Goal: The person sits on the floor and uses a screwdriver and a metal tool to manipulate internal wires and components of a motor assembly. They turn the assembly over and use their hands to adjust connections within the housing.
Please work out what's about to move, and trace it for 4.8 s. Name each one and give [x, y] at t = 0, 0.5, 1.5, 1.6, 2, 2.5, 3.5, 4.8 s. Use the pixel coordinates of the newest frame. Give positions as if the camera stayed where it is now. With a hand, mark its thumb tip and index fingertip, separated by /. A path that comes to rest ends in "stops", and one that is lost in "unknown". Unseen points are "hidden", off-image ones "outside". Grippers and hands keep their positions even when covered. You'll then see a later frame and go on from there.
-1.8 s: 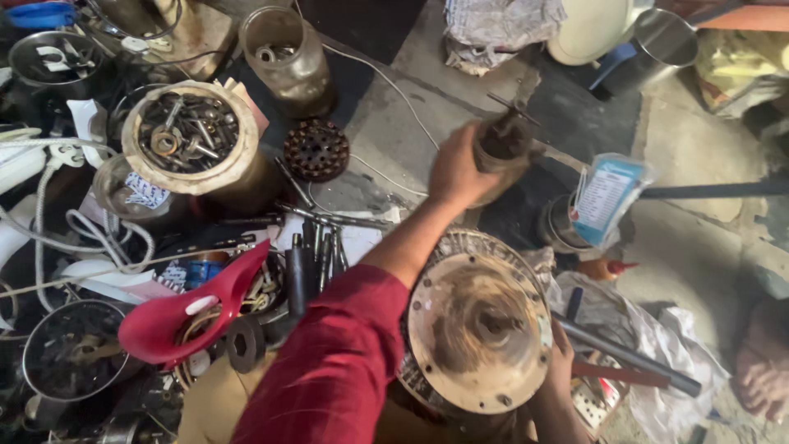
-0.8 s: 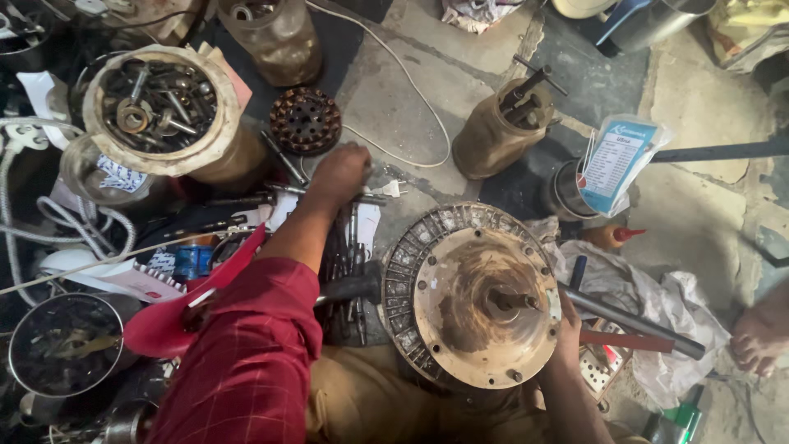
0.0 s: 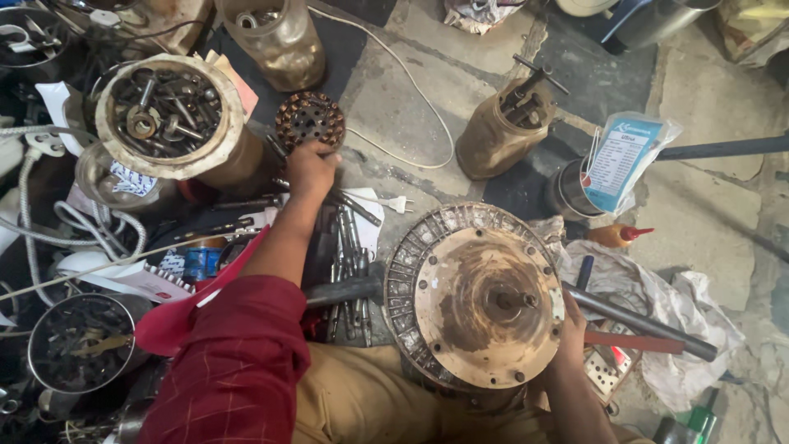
round fan motor assembly with shaft: [476, 301] [471, 297] [508, 336] [508, 336] [508, 336] [508, 336] [482, 329] [488, 296]
left hand: [338, 155]/[331, 150] [361, 163]/[359, 157] [455, 418]/[452, 407] [478, 443]/[474, 437] outside [390, 308]/[390, 288] [456, 375]/[422, 292] [539, 288]/[517, 211]
right hand: [552, 298]/[547, 284] [546, 296]/[539, 281] outside/[512, 420] outside outside/[501, 440] [567, 399]/[566, 382] [558, 334]/[564, 322] [558, 318]/[564, 306]

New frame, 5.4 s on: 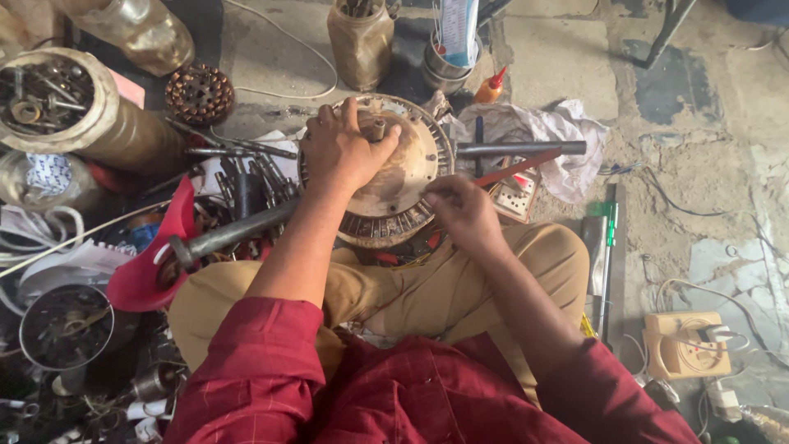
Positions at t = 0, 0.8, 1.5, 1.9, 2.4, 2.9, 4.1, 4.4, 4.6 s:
round fan motor assembly with shaft: [377, 168] [378, 170] [386, 170] [378, 173] [382, 173] [386, 168] [327, 180] stops
left hand: [398, 133]/[347, 96] [399, 130]/[346, 99] [386, 113]/[363, 119] [397, 127]/[346, 99] [387, 139]/[388, 116] [401, 130]/[383, 119] [342, 312]/[347, 291] [220, 291]/[222, 285] [175, 307]/[185, 297]
right hand: [429, 199]/[432, 190] [401, 213]/[400, 207] [494, 166]/[490, 156] [487, 163]/[490, 153] [470, 179]/[466, 169] [445, 211]/[449, 198] [462, 294]/[469, 279] [421, 246]/[419, 230] [417, 225]/[424, 209]

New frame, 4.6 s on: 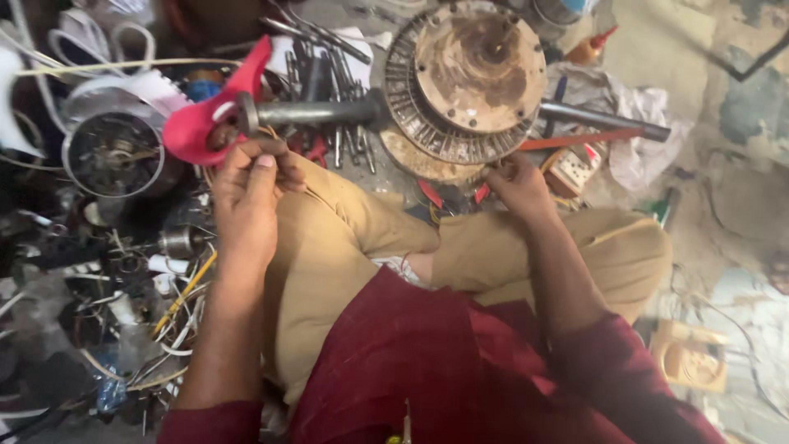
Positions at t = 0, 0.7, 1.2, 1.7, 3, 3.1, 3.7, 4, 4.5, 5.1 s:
round fan motor assembly with shaft: [466, 80] [468, 53] [467, 36] stops
left hand: [268, 164]/[279, 158] [399, 89]/[388, 95] [400, 92]/[387, 97] [394, 83]/[399, 114] [411, 170]/[412, 170] [413, 164]/[413, 164] [471, 183]/[477, 171] [461, 192]/[464, 181] [407, 119]/[396, 115] [398, 129]/[404, 108]
right hand: [489, 175]/[495, 163] [507, 117]/[501, 112] [441, 212]/[450, 205] [422, 162]/[438, 162] [472, 179]/[472, 176] [467, 182]/[474, 176] [480, 173]/[465, 171] [468, 176]/[450, 170] [454, 178]/[441, 165] [456, 165]/[451, 156]

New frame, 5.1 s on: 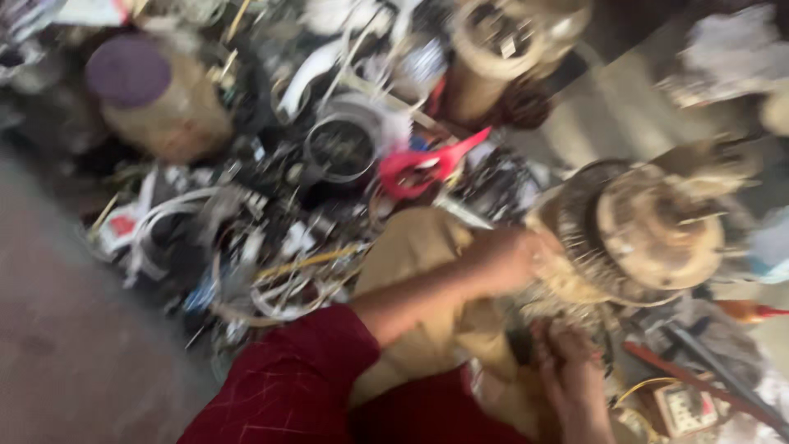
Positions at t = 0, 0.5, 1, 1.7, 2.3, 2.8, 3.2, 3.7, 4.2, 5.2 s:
left hand: [535, 265]/[551, 254] [517, 304]/[513, 290] [317, 117]/[314, 113] [333, 137]/[346, 136] [335, 221]/[328, 218] [458, 270]/[456, 257] [531, 326]/[543, 313] [524, 268]/[529, 264] [529, 274]/[535, 274] [530, 272]/[537, 274]
right hand: [557, 326]/[557, 316] [527, 304]/[516, 281] [691, 376]/[703, 364] [637, 366]/[646, 359] [639, 379]/[648, 367] [556, 370]/[558, 350] [562, 341]/[555, 335] [681, 304]/[688, 299] [693, 287]/[698, 278] [686, 279]/[694, 285]

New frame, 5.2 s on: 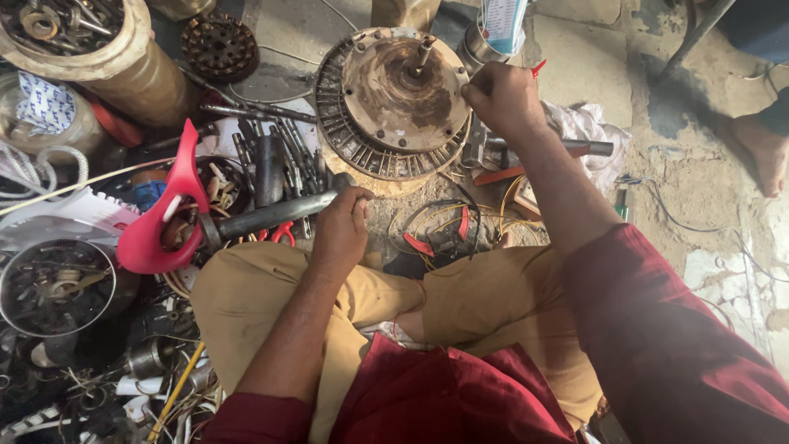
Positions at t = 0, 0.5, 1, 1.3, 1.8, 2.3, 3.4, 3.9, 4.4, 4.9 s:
right hand: [469, 90]/[478, 87] [475, 81]/[477, 83] [475, 97]/[480, 90] [478, 98]/[481, 96] [477, 97]/[481, 96] [477, 92]/[484, 95] [480, 97]/[489, 100] [460, 55]/[467, 48] [389, 43]/[387, 32] [392, 29]/[387, 26]

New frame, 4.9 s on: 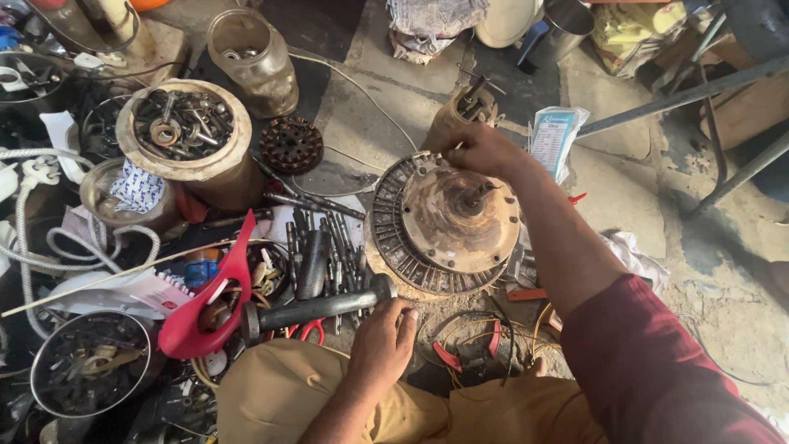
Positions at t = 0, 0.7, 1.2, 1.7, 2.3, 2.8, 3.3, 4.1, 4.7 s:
round fan motor assembly with shaft: [445, 222] [445, 222] [445, 222] [445, 222] [445, 222] [445, 222] [445, 222] [445, 222] [459, 203]
left hand: [412, 312]/[409, 312] [415, 311]/[410, 312] [416, 313]/[410, 314] [416, 314]/[412, 315] [331, 284]/[374, 267] [353, 285]/[375, 276] [415, 300]/[413, 280] [313, 287]/[318, 286] [371, 220]/[372, 211]
right hand: [444, 155]/[439, 151] [438, 164]/[436, 154] [440, 166]/[430, 154] [440, 167]/[438, 161] [434, 174]/[435, 164] [441, 173]/[431, 162] [432, 290]/[430, 273] [463, 255]/[459, 253] [473, 153]/[474, 144]

